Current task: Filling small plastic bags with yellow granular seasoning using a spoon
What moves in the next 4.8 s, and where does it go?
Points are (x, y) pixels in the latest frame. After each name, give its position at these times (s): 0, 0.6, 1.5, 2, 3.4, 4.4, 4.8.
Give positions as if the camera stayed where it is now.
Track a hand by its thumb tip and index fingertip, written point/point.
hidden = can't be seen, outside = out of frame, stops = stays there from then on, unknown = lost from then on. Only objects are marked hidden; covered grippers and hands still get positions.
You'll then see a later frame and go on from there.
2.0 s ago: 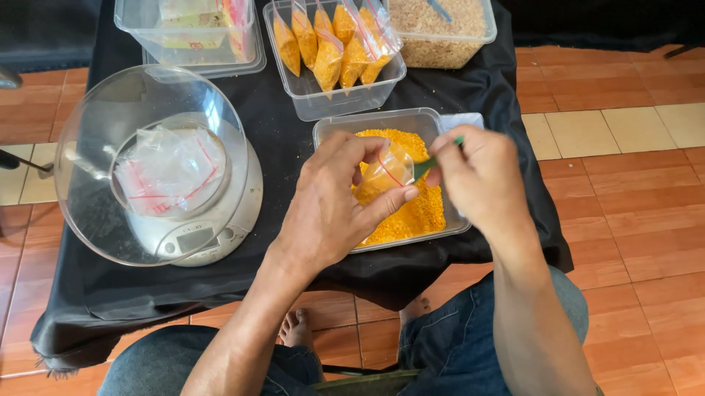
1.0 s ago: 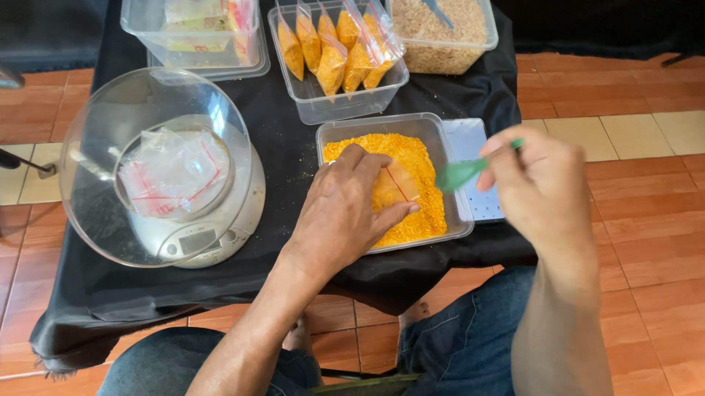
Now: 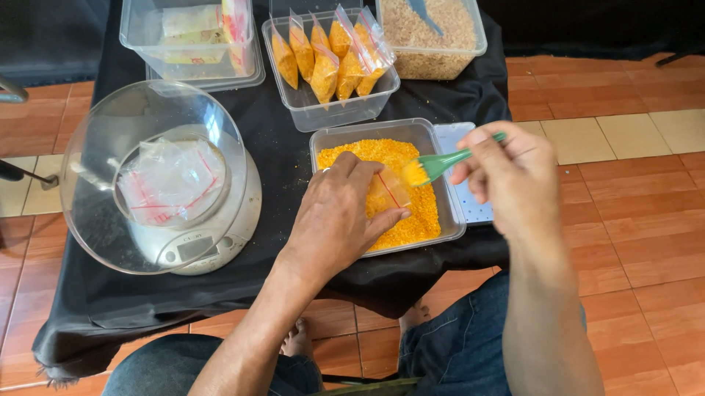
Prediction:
green plastic spoon: (449, 161) (426, 167) (412, 176) (422, 163) (435, 164) (449, 167) (469, 158)
right hand: (470, 132)/(459, 146) (439, 143)/(443, 163) (423, 157)/(416, 171) (431, 145)/(429, 155) (451, 145)/(437, 153) (464, 144)/(454, 159) (487, 131)/(475, 146)

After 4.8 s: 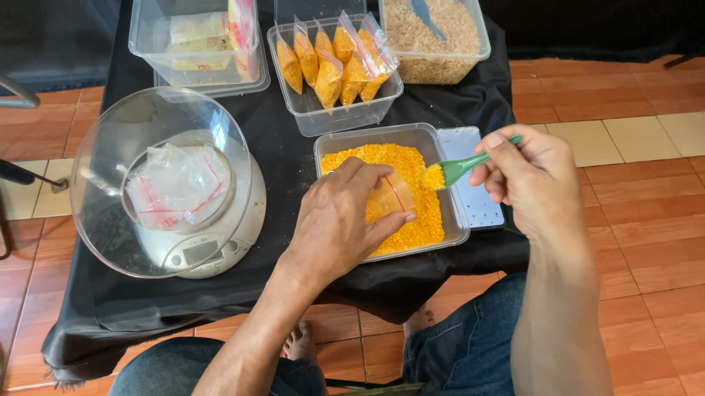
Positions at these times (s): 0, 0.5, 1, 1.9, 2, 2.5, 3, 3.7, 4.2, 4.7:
green plastic spoon: (469, 163) (450, 168) (428, 177) (405, 181) (431, 166) (436, 201) (453, 163) (471, 165) (441, 166) (436, 173)
small clear zip bag with red seal: (390, 196) (387, 196) (386, 189) (385, 196) (387, 191) (367, 170) (395, 197) stops
left hand: (411, 214)/(387, 172) (410, 213)/(387, 168) (411, 208)/(385, 160) (410, 212)/(388, 165) (411, 207)/(388, 160) (391, 187)/(374, 139) (414, 218)/(392, 172) (412, 219)/(390, 175) (403, 217)/(390, 170) (404, 217)/(388, 174)
right hand: (488, 136)/(476, 151) (470, 149)/(459, 156) (443, 156)/(430, 165) (422, 169)/(412, 178) (453, 153)/(440, 154) (449, 171)/(459, 193) (471, 140)/(460, 154) (493, 139)/(482, 155) (461, 146)/(448, 158) (453, 155)/(442, 162)

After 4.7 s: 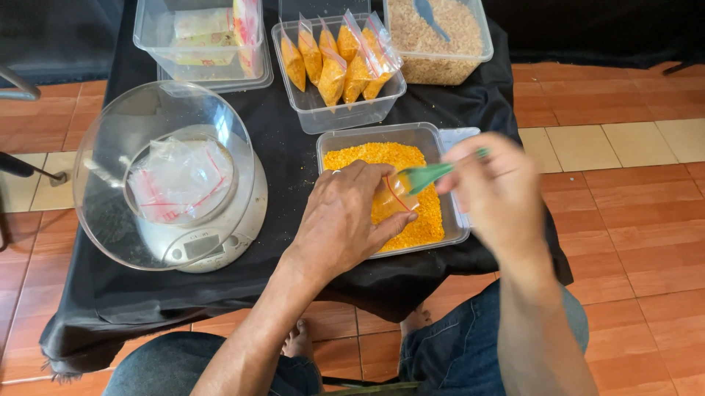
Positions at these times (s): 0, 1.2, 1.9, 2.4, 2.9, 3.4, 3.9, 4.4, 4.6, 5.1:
green plastic spoon: (438, 171) (465, 167) (472, 153) (422, 179) (486, 160) (485, 160) (475, 166) (464, 173) (456, 175) (448, 174)
small clear zip bag with red seal: (393, 196) (394, 197) (395, 196) (394, 197) (376, 190) (330, 159) (289, 150) (407, 196) (402, 193) (398, 192)
left hand: (406, 214)/(390, 171) (411, 213)/(391, 179) (412, 215)/(392, 173) (411, 217)/(392, 173) (392, 191)/(388, 153) (323, 157)/(344, 121) (287, 148)/(283, 98) (429, 218)/(417, 160) (422, 213)/(406, 162) (414, 212)/(396, 165)
right hand: (456, 152)/(445, 159) (474, 149)/(466, 165) (492, 129)/(478, 141) (432, 162)/(423, 172) (511, 136)/(497, 147) (508, 137)/(492, 150) (490, 149)/(478, 166) (477, 161)/(468, 169) (468, 160)/(459, 166) (462, 158)/(453, 167)

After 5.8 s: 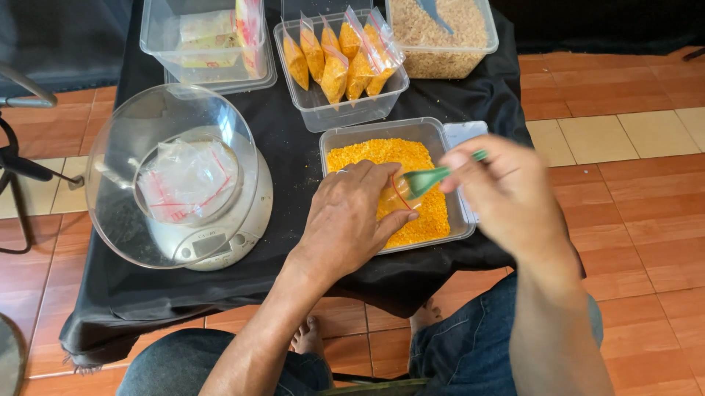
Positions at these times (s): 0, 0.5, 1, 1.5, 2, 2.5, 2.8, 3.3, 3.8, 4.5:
green plastic spoon: (438, 173) (452, 173) (471, 160) (473, 156) (458, 158) (448, 167) (465, 150) (447, 159) (470, 150) (435, 174)
right hand: (451, 158)/(440, 161) (462, 157)/(451, 161) (488, 139)/(477, 148) (488, 141)/(476, 147) (472, 142)/(460, 147) (463, 156)/(449, 155) (476, 139)/(468, 147) (459, 141)/(447, 150) (490, 127)/(479, 139) (445, 154)/(443, 168)

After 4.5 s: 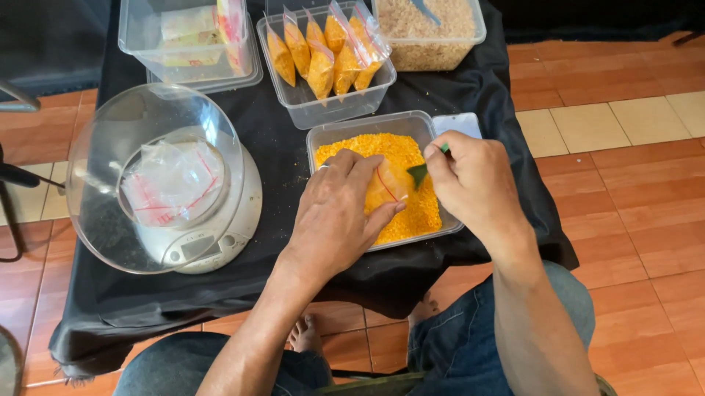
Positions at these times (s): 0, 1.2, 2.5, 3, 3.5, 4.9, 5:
green plastic spoon: (423, 169) (460, 154) (416, 168) (416, 173) (454, 145) (432, 154) (438, 151)
right hand: (433, 149)/(431, 163) (475, 135)/(464, 142) (431, 146)/(421, 154) (426, 150)/(423, 168) (474, 121)/(462, 136) (447, 133)/(436, 148) (456, 130)/(444, 146)

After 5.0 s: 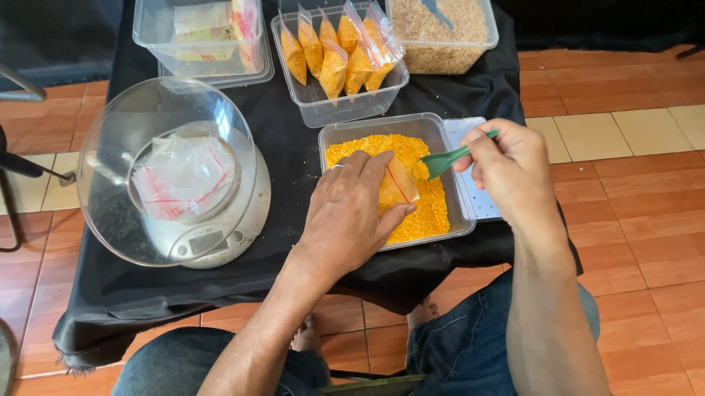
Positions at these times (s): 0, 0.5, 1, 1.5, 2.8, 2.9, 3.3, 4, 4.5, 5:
green plastic spoon: (453, 155) (435, 166) (487, 143) hidden (466, 146) (469, 141) (436, 150) (429, 167) (476, 145) (485, 144)
small clear zip bag with red seal: (398, 184) (395, 188) (383, 168) (360, 158) (369, 163) (374, 159) (386, 174) (387, 172) (399, 184) (394, 174)
left hand: (410, 203)/(389, 156) (409, 205)/(389, 161) (404, 187)/(390, 132) (386, 177)/(359, 111) (387, 176)/(364, 119) (391, 180)/(369, 123) (400, 190)/(379, 139) (404, 184)/(383, 134) (411, 202)/(394, 151) (409, 188)/(391, 136)
right hand: (472, 135)/(460, 150) (452, 151)/(440, 155) (512, 122)/(498, 131) (399, 168)/(396, 168) (481, 144)/(476, 142) (482, 141)/(474, 143) (445, 131)/(437, 150) (444, 153)/(429, 152) (496, 118)/(485, 131) (507, 121)/(494, 135)

